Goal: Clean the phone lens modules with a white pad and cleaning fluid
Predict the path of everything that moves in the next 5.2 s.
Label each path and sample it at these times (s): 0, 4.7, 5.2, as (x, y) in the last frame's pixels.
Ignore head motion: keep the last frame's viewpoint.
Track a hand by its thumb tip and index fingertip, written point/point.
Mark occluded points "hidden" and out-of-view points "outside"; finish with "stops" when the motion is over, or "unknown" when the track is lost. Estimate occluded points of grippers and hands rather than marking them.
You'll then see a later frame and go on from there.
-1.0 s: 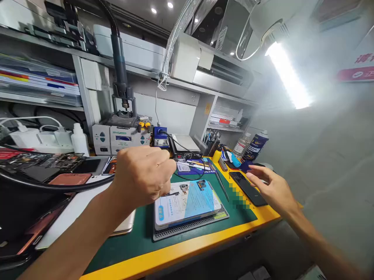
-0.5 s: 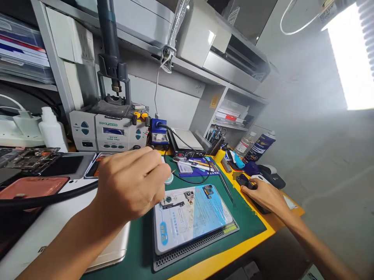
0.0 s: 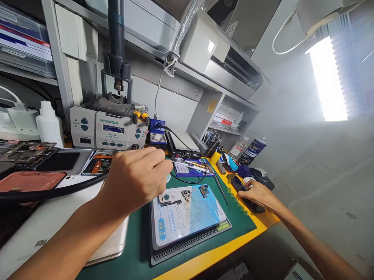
black smartphone: (246, 193) (256, 183) (241, 183)
right hand: (242, 186)/(242, 184) (253, 175)/(244, 175) (242, 184)/(243, 181)

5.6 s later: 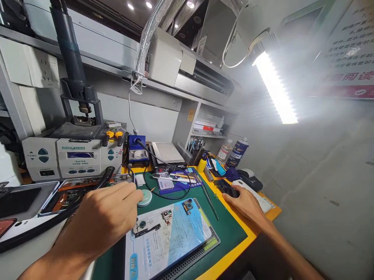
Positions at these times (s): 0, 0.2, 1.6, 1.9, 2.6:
black smartphone: (228, 190) hidden (235, 197) (235, 197) hidden
metal tweezers: (210, 202) (210, 202) (207, 184) (234, 188) (202, 164)

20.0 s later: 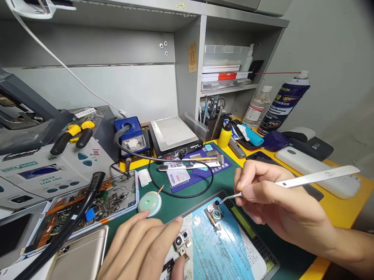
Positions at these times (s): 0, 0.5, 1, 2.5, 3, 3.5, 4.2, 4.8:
metal tweezers: (292, 183) (309, 187) (338, 198) (257, 239) (249, 242) (249, 244) (249, 247) hidden
right hand: (241, 189)/(247, 192) (251, 194)/(256, 199) (259, 202)/(264, 207) (200, 250)/(202, 256) (197, 255)/(205, 263) unknown

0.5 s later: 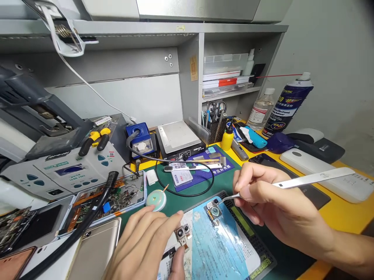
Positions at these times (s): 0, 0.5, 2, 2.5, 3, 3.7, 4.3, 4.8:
metal tweezers: (290, 184) (312, 192) (250, 232) (242, 234) (242, 236) (241, 239) hidden hidden
left hand: (171, 239)/(183, 219) (139, 236)/(152, 212) (174, 244)/(180, 210) (170, 240)/(181, 214) (169, 237)/(181, 214) (168, 235)/(180, 213) (141, 263)/(150, 222) (123, 272)/(137, 230)
right hand: (241, 190)/(246, 195) (245, 195)/(251, 200) (198, 240)/(201, 246) (195, 244)/(203, 252) unknown

